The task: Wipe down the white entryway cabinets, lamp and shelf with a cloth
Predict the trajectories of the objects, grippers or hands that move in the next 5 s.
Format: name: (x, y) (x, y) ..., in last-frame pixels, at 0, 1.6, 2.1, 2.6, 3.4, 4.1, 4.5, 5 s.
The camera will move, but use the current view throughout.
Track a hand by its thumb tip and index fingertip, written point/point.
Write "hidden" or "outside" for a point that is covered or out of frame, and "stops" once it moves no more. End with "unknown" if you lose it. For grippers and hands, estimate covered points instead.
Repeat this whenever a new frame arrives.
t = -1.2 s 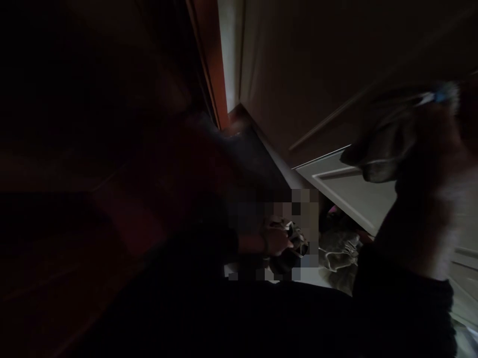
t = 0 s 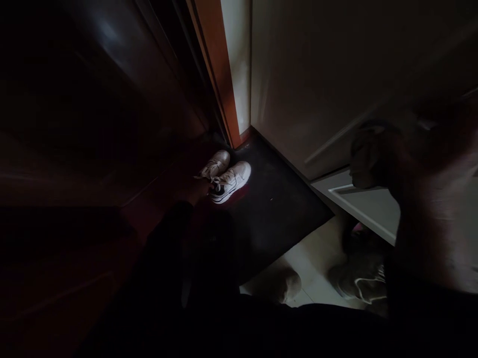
grey-white cleaning cloth: (370, 154) (322, 198) (329, 220) outside hidden hidden hidden hidden
white cabinet door with brass handle: (366, 204) (366, 204) (366, 204) (366, 204) outside outside outside outside
right hand: (372, 139)/(422, 104) (336, 197)/(320, 187) (373, 226)/(337, 206) unknown

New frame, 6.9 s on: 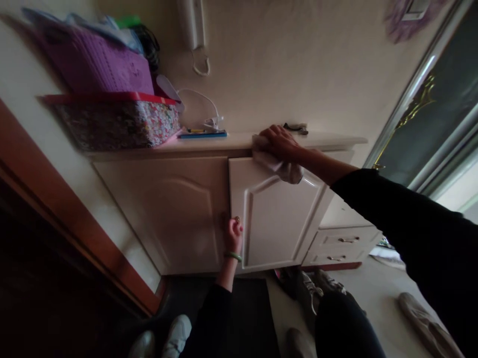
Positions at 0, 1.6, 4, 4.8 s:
grey-white cleaning cloth: (278, 159) (348, 140) (202, 261) (217, 167)
left hand: (239, 220)/(239, 225) (240, 219)/(238, 225) (195, 276)/(191, 275) (224, 172)/(232, 158)
right hand: (266, 146)/(263, 136) (359, 144)/(369, 129) (199, 241)/(202, 237) (251, 144)/(257, 128)

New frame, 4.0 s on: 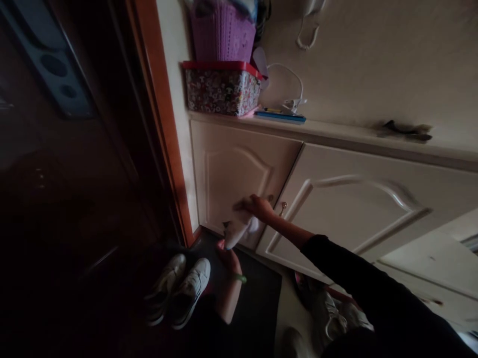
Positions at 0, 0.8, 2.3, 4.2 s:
grey-white cleaning cloth: (240, 223) (284, 146) hidden hidden
left hand: (232, 231)/(229, 229) (289, 153)/(304, 141) unknown
right hand: (243, 206)/(245, 205) (335, 130)/(352, 112) (265, 141)/(265, 108) (276, 242)/(270, 235)

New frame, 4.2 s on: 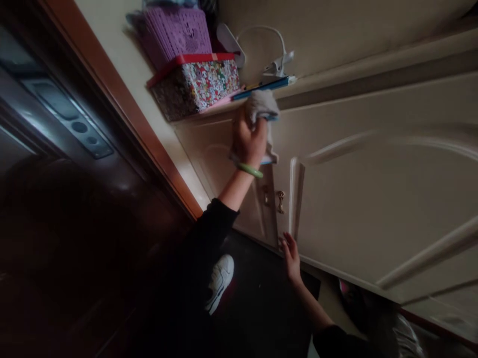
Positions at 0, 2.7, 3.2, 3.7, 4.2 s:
grey-white cleaning cloth: hidden hidden (373, 143) outside (323, 196)
white cabinet door with brass handle: (377, 199) (349, 193) (331, 197) stops

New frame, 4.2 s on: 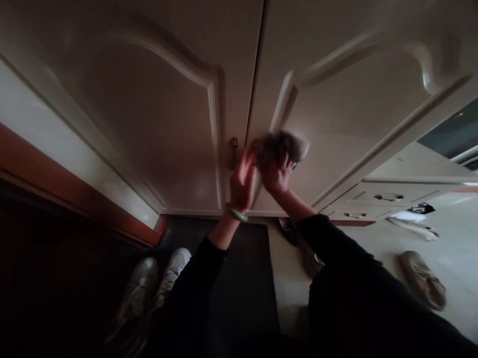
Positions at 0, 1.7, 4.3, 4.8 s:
grey-white cleaning cloth: (282, 149) (334, 187) (265, 177) (250, 196)
right hand: (264, 165)/(267, 149) (307, 185)/(305, 183) (256, 182)/(249, 175) (249, 194)/(241, 193)

